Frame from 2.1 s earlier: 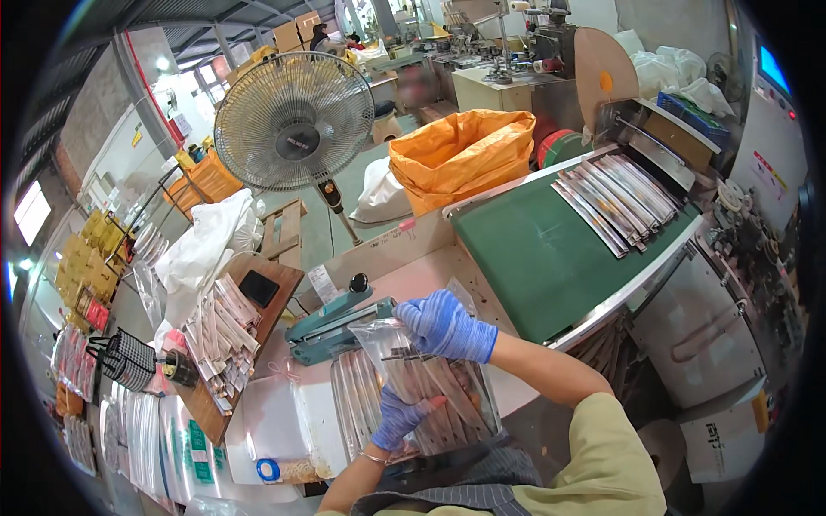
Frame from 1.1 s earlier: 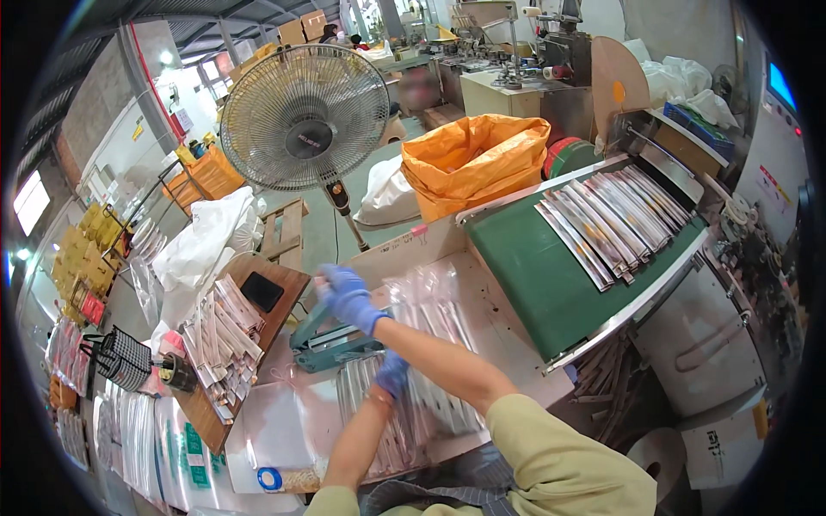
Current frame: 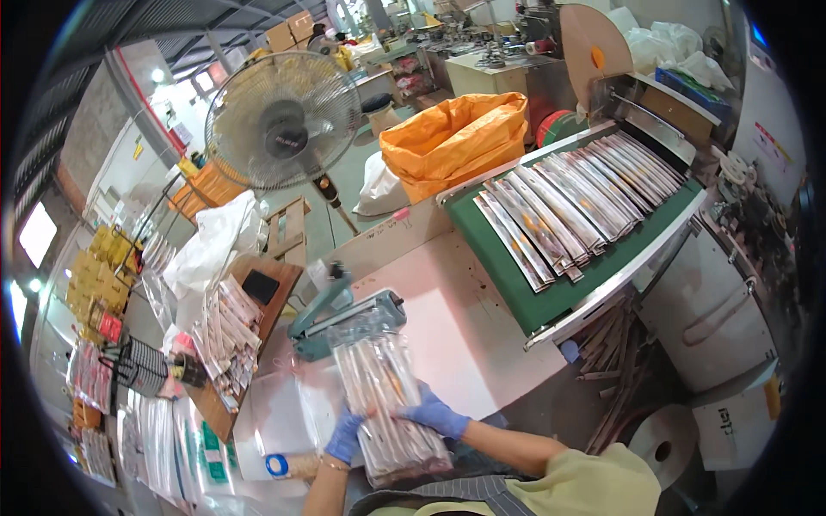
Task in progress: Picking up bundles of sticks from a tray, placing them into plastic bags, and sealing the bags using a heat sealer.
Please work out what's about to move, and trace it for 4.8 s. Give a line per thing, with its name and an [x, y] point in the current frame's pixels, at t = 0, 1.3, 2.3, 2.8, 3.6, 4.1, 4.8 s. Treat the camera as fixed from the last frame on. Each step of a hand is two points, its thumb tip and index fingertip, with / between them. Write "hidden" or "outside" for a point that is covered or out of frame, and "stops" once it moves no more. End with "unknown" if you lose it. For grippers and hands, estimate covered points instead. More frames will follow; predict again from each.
bundle of wrapped sticks: [577, 206] [577, 206] [577, 206] [546, 228] [460, 309] [421, 329] [320, 353]
left hand: [374, 411]/[371, 393] outside/[215, 500] [276, 466]/[248, 442] [453, 338]/[431, 315] [448, 293]/[434, 302] [421, 342]/[416, 324] [396, 389]/[366, 311]
right hand: [394, 413]/[407, 387] outside [353, 441]/[345, 434] [633, 188]/[649, 175] [463, 272]/[493, 264] [422, 329]/[418, 306] [399, 385]/[378, 313]

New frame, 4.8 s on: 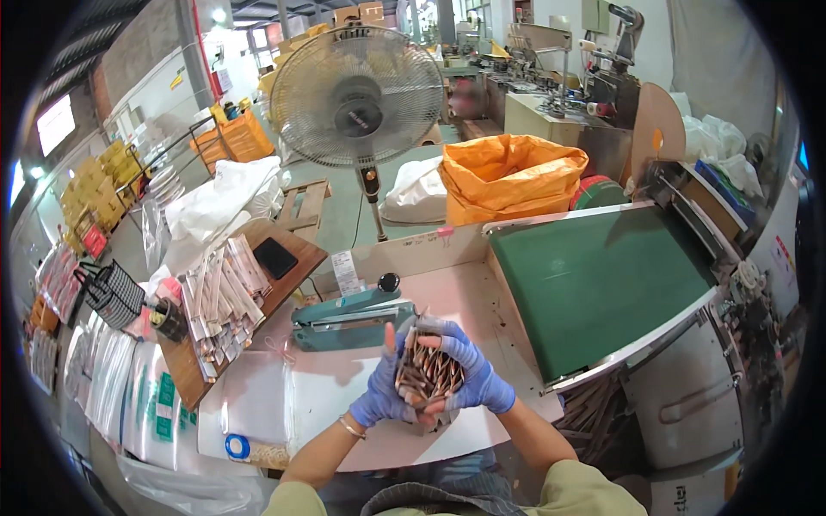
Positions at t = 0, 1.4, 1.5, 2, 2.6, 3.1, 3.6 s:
bundle of wrapped sticks: [429, 372] [354, 490] [365, 488] [352, 484] [363, 492] [372, 478] [388, 469]
small clear plastic bag: hidden [262, 412] [267, 408] [262, 406] [287, 408] [338, 379] [396, 450]
left hand: [424, 410]/[405, 321] [280, 418]/[272, 418] [286, 422]/[278, 418] [306, 420]/[307, 420] [316, 439]/[313, 413] [375, 438]/[391, 437] [389, 487]/[396, 480]
right hand: [433, 408]/[437, 329] [345, 429]/[345, 430] [348, 429]/[349, 433] [327, 429]/[332, 434] [342, 429]/[341, 429] [370, 421]/[378, 381] [418, 463]/[404, 459]

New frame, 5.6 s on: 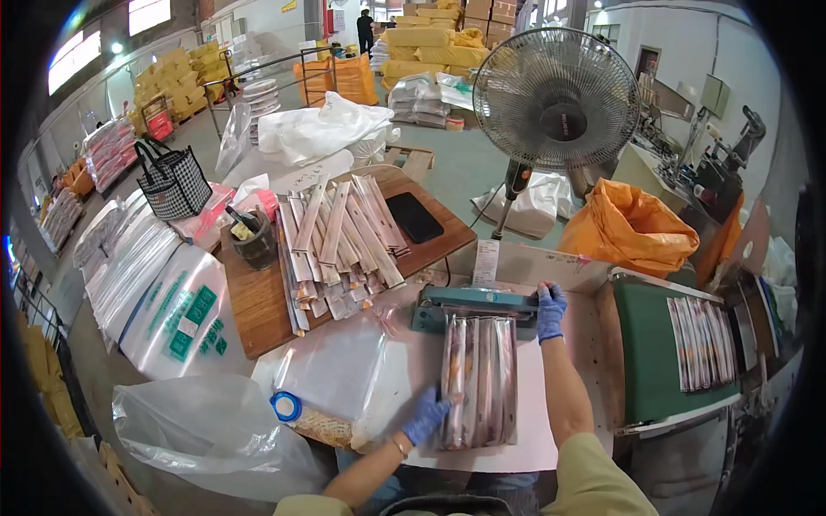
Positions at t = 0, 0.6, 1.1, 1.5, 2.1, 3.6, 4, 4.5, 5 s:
bundle of wrapped sticks: [479, 381] [459, 411] [449, 409] [440, 407] stops
small clear plastic bag: [479, 372] [459, 403] [449, 402] [440, 402] stops
bundle of wrapped sticks: [701, 343] [701, 343] [701, 343] [701, 343] [701, 343] [664, 350] [611, 358] [586, 391] [662, 376]
small clear plastic bag: hidden [343, 361] [341, 363] [357, 366] [376, 367] [383, 365] stops
left hand: [459, 393]/[449, 385] [346, 388]/[341, 381] [352, 384]/[348, 380] [365, 369]/[362, 366] [360, 368]/[347, 330] [560, 373]/[557, 347] [570, 323]/[545, 319] [544, 362]/[536, 353] [551, 420]/[569, 358]
right hand: [542, 283]/[541, 284] [458, 412]/[479, 375] unknown

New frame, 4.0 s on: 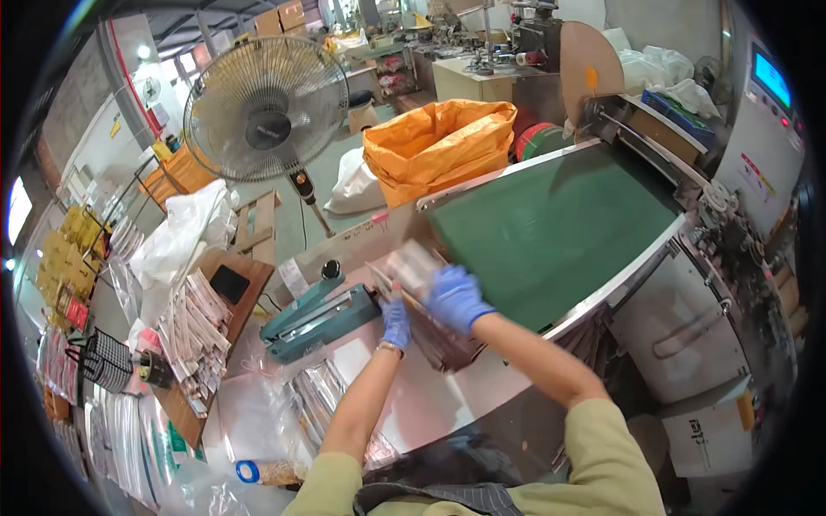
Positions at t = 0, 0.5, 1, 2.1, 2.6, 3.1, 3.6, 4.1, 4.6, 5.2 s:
bundle of wrapped sticks: [329, 410] [329, 410] [329, 410] [329, 410] [329, 410] [329, 410] [329, 410] [329, 410] [329, 410] [328, 445]
small clear plastic bag: [327, 405] [327, 405] [327, 405] [327, 405] [327, 405] [327, 405] [327, 405] [327, 405] [327, 405] [326, 441]
bundle of wrapped sticks: [426, 310] [422, 358] [311, 372] outside outside outside outside [209, 404] [232, 383] [233, 436]
small clear plastic bag: [274, 402] [274, 402] [274, 402] [285, 423] [322, 425] [396, 440] [376, 390] [400, 360] [378, 369] [343, 405]
left hand: [404, 285]/[395, 289] [404, 333]/[402, 325] [402, 396]/[375, 336] [279, 450]/[263, 444] [340, 468]/[331, 457] [343, 442]/[345, 428] [298, 396]/[288, 397] [386, 357]/[376, 342] [337, 361]/[347, 355] [312, 396]/[305, 387]
right hand: [438, 281]/[455, 268] [408, 321]/[402, 327] [401, 387]/[402, 296] [313, 447]/[307, 442] [346, 424]/[338, 423] [428, 458]/[424, 434] [401, 351]/[408, 343] [339, 266]/[340, 264] [359, 273]/[358, 269] [348, 402]/[359, 380]

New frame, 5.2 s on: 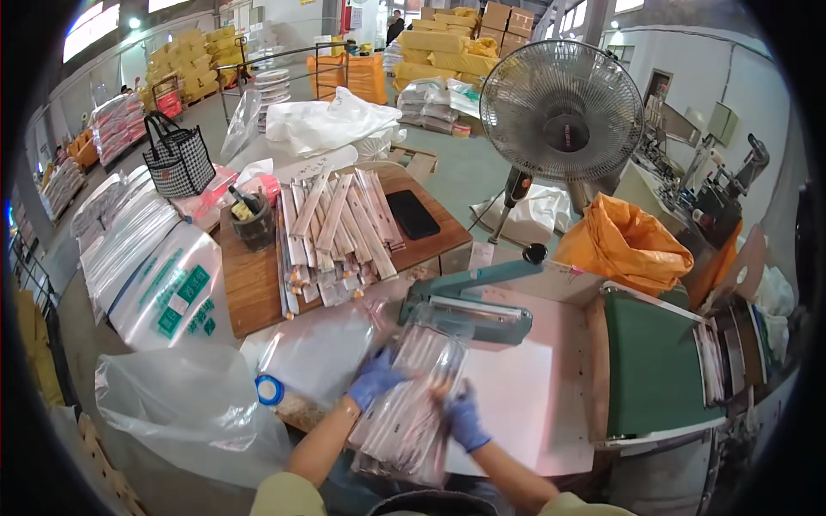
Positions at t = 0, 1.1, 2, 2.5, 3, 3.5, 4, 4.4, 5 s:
large translucent bag with green print: [187, 410] [167, 443] [182, 455] [207, 428] stops
bundle of wrapped sticks: [413, 397] [147, 433] hidden hidden hidden hidden hidden hidden hidden
small clear plastic bag: [414, 390] [143, 431] hidden hidden hidden hidden hidden hidden hidden
small clear plastic bag: hidden hidden hidden hidden [323, 348] [323, 348] [337, 356] [333, 362] [350, 354]
left hand: [417, 370]/[402, 353] [144, 489]/[132, 464] [79, 352]/[82, 354] [237, 442]/[218, 423] [326, 363]/[320, 360] [324, 359]/[318, 356] [316, 336]/[312, 329] [327, 357]/[319, 334] [480, 402]/[485, 376]
right hand: [439, 395]/[457, 381] [191, 464]/[178, 426] [209, 478]/[222, 472] [332, 446]/[334, 418] [474, 456]/[477, 441] [443, 434]/[444, 418] [375, 358]/[380, 363] [366, 392]/[375, 381] [563, 418]/[567, 396]

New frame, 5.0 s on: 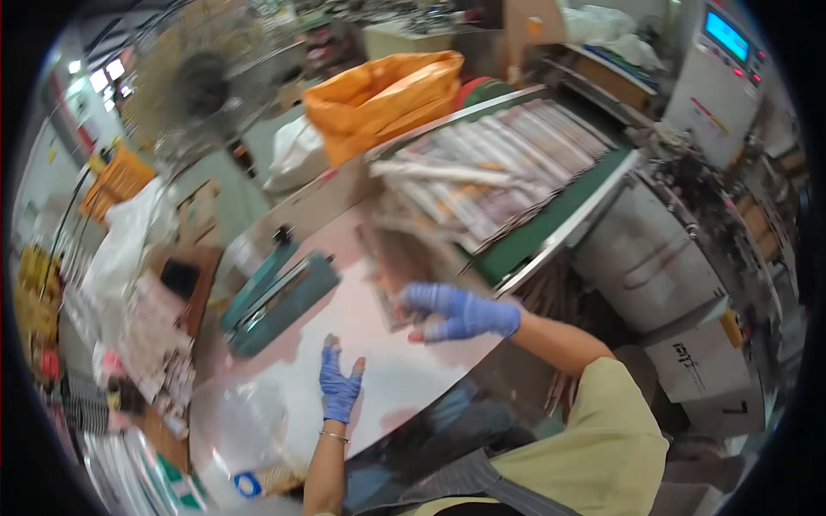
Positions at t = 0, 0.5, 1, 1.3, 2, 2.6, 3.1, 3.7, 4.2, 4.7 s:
bundle of wrapped sticks: [490, 174] [491, 190] [407, 244] [399, 293] [316, 338] [373, 469] [368, 489] [392, 457] [244, 408] [253, 437]
small clear plastic bag: [245, 419] [245, 419] [245, 419] [245, 419] [245, 419] [245, 419] [256, 425] [394, 420] [268, 351] [283, 380]
left hand: [362, 361]/[342, 340] [407, 292]/[385, 271] [362, 254]/[362, 246] [384, 264]/[353, 277] [366, 382]/[280, 308] [355, 407]/[374, 389] [278, 445]/[266, 433] [397, 478]/[402, 468] [193, 341]/[189, 333] [252, 365]/[239, 373]
right hand: [413, 334]/[399, 309] [582, 128]/[586, 133] [379, 207]/[399, 188] [395, 238]/[416, 235] [371, 374]/[346, 303] [332, 403]/[320, 391] [314, 444]/[312, 445] [445, 431]/[431, 431] [290, 342]/[290, 336] [261, 351]/[252, 332]

